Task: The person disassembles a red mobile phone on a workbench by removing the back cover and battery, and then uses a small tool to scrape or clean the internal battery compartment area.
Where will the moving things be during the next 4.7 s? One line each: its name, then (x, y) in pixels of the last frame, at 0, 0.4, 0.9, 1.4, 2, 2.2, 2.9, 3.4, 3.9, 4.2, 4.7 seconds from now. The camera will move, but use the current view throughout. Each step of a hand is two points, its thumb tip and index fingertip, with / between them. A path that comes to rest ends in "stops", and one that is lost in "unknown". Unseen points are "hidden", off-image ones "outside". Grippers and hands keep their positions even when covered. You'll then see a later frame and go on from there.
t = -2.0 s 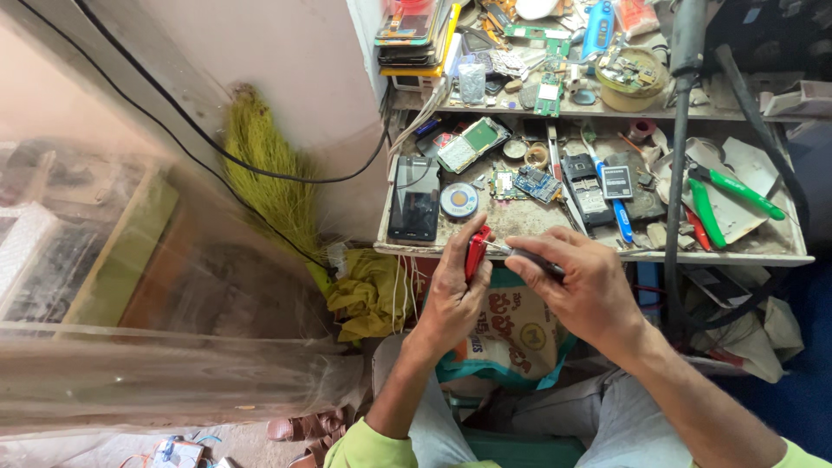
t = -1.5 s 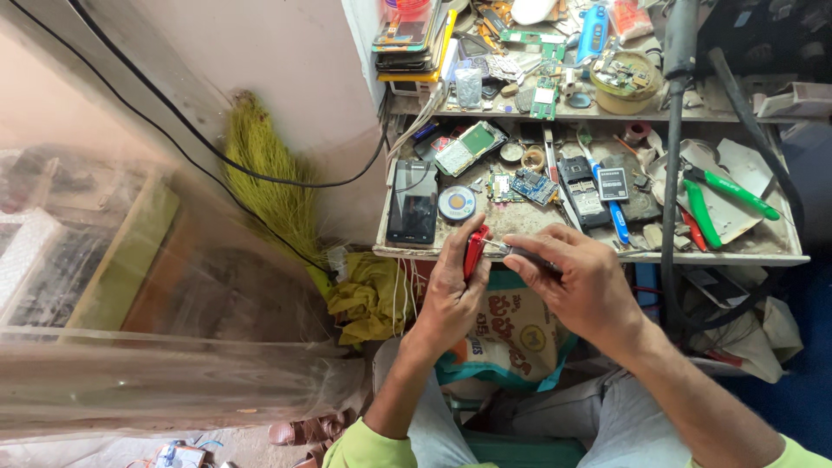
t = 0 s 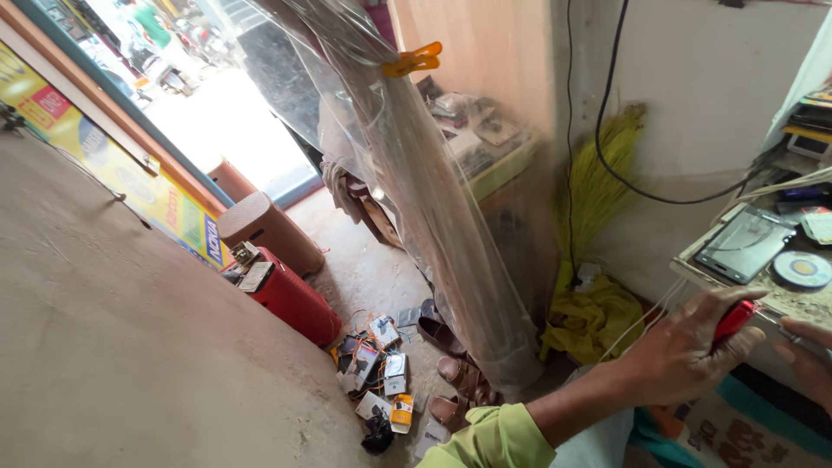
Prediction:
red keypad mobile phone: (733, 321) (747, 328) (772, 336) (822, 344) outside outside outside outside outside outside outside
small grey screwdriver: (796, 335) (790, 330) hidden hidden outside outside outside outside outside outside outside
left hand: (757, 342)/(756, 296) (766, 347)/(770, 302) (779, 350)/(794, 309) (825, 359)/outside outside outside outside outside outside outside outside

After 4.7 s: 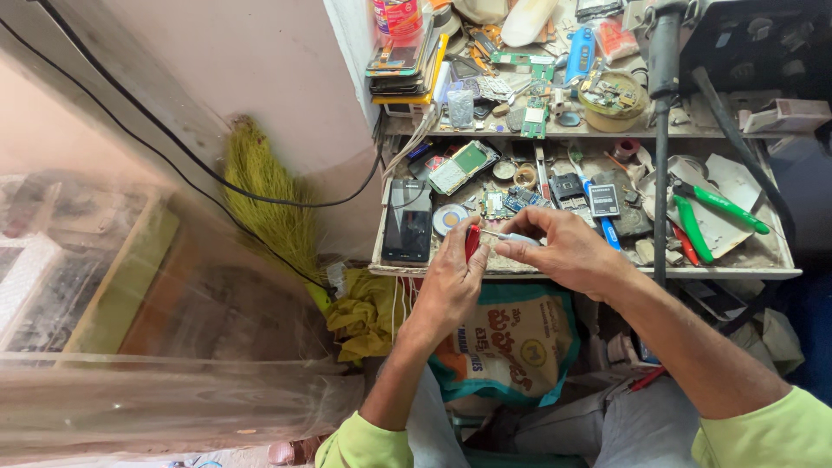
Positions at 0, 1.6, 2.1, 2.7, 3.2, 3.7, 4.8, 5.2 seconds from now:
red keypad mobile phone: (472, 242) hidden hidden (385, 233) (417, 253) (492, 263) (501, 265) (500, 268)
small grey screwdriver: (515, 239) hidden hidden (453, 220) (505, 215) (567, 231) (562, 233) (572, 235)

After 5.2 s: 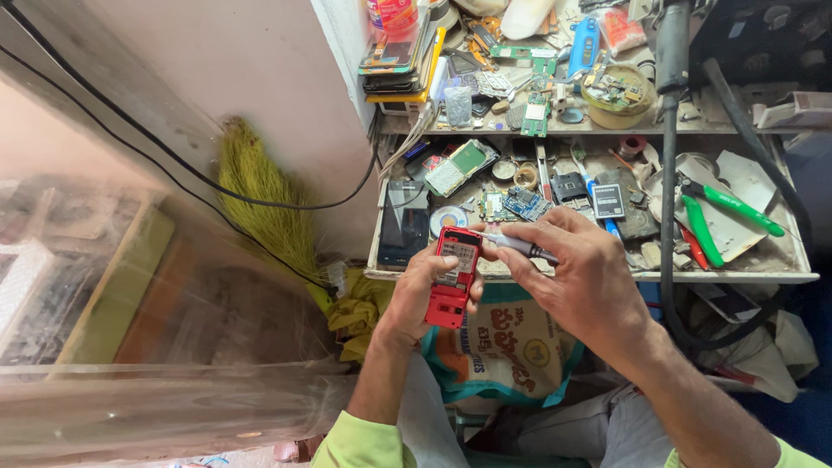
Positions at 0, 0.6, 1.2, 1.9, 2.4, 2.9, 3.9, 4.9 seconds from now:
red keypad mobile phone: (452, 277) (458, 278) (462, 271) (416, 263) (415, 276) (418, 290) (441, 315) (452, 315)
small grey screwdriver: (517, 244) (502, 246) (505, 244) (526, 249) hidden hidden (536, 247) (536, 247)
black phone with open back: (572, 194) (572, 194) (572, 194) (572, 194) (572, 194) (572, 194) (575, 208) (631, 202)
left hand: (453, 259)/(480, 226) (465, 264)/(481, 230) (470, 261)/(476, 221) (419, 247)/(425, 210) (382, 239)/(416, 217) (392, 251)/(424, 229) (424, 275)/(452, 258) (434, 276)/(463, 260)
right hand: (503, 253)/(505, 225) (491, 253)/(492, 227) (496, 256)/(501, 227) (516, 254)/(508, 234) (485, 252)/(484, 247) (473, 244)/(477, 243) (590, 255)/(588, 227) (634, 238)/(642, 213)

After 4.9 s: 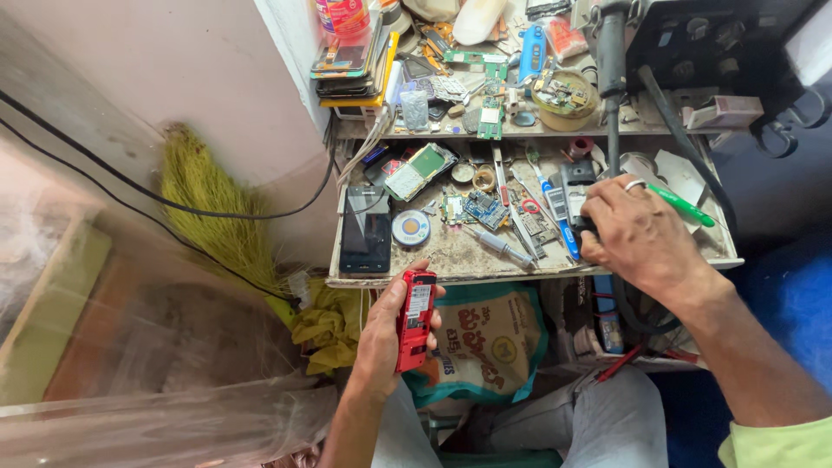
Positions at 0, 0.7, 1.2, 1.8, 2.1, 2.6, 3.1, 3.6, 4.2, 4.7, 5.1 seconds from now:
red keypad mobile phone: (416, 320) (423, 321) (427, 322) (427, 320) (428, 316) (430, 317) (437, 325) (453, 350) (469, 369) stops
long flat metal pry tool: hidden (528, 228) (539, 222) (541, 208) (546, 202) (561, 178) (619, 264) outside (560, 322) (567, 316) (577, 314)
left hand: (396, 282)/(424, 263) (407, 285)/(432, 263) (412, 284)/(437, 262) (413, 284)/(437, 261) (414, 281)/(438, 259) (417, 282)/(441, 259) (427, 289)/(449, 264) (456, 329)/(450, 289) (478, 353)/(461, 310) (486, 362)/(464, 321) (491, 363)/(467, 325)
right hand: (586, 231)/(591, 207) (524, 193)/(543, 188) (529, 194)/(544, 187) (516, 175)/(526, 172) (522, 158)/(519, 152) (537, 106)/(528, 104) (642, 152)/(619, 167) outside (550, 331)/(542, 322) (526, 331)/(533, 318) (523, 328)/(538, 312)

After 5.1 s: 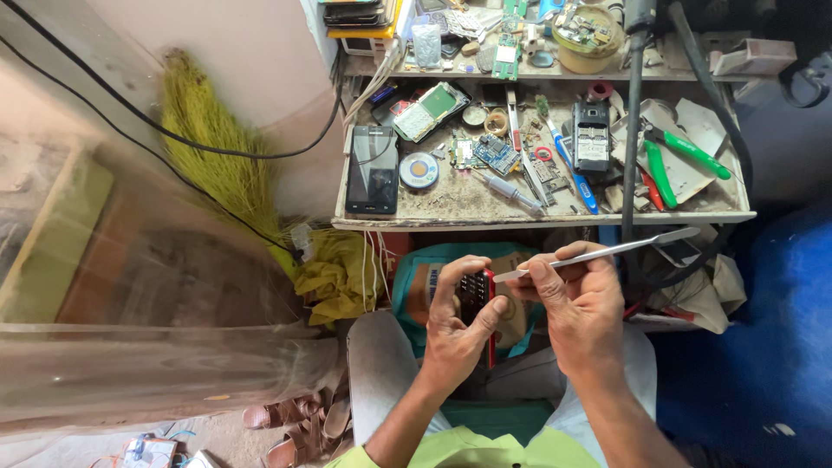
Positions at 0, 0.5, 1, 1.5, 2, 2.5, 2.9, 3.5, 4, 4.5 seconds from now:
long flat metal pry tool: (595, 255) (600, 292) (597, 297) (580, 315) (581, 269) (559, 325) (566, 300) (574, 291) (571, 273) (547, 312)
left hand: (504, 304)/(482, 265) (507, 300)/(482, 268) (503, 304)/(483, 277) (497, 308)/(477, 281) (494, 311)/(475, 281) (492, 311)/(475, 283) (489, 314)/(473, 284) (489, 318)/(472, 286) (480, 295)/(475, 278) (481, 276)/(467, 268)
right hand: (540, 268)/(555, 254) (523, 286)/(551, 277) (523, 286)/(546, 282) (513, 293)/(530, 292) (521, 281)/(531, 279) (503, 301)/(518, 300) (504, 299)/(518, 298) (511, 295)/(522, 294) (506, 287)/(517, 287) (496, 313)/(513, 310)

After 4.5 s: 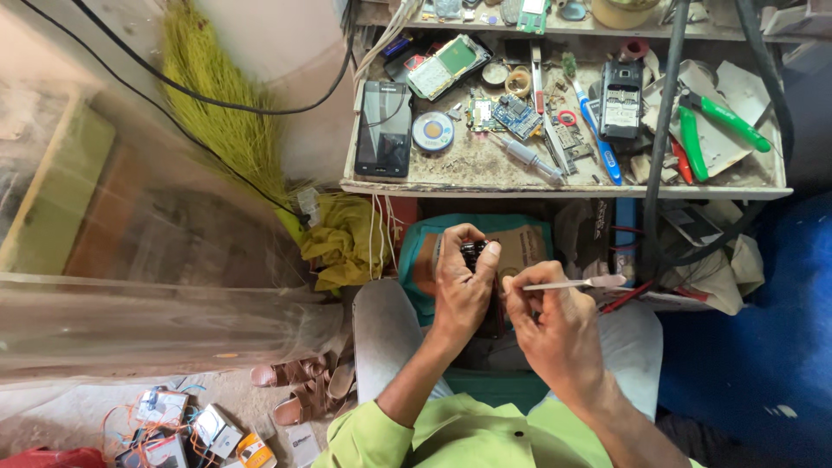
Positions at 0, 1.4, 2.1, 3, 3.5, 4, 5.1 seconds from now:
red keypad mobile phone: (484, 279) (474, 259) (488, 273) (490, 272) (495, 273) (499, 267) (503, 252)
long flat metal pry tool: (562, 285) (526, 294) (633, 281) (639, 320) (634, 279) (610, 316) (670, 336)
left hand: (493, 246)/(479, 237) (493, 248)/(455, 212) (518, 289)/(477, 226) (518, 288)/(479, 226) (514, 286)/(482, 230) (514, 283)/(487, 229) (518, 278)/(503, 206)
right hand: (507, 284)/(525, 282) (494, 325)/(495, 299) (561, 275)/(567, 267) (547, 287)/(567, 283) (547, 270)/(561, 273) (532, 274)/(550, 276) (597, 270)/(616, 264)

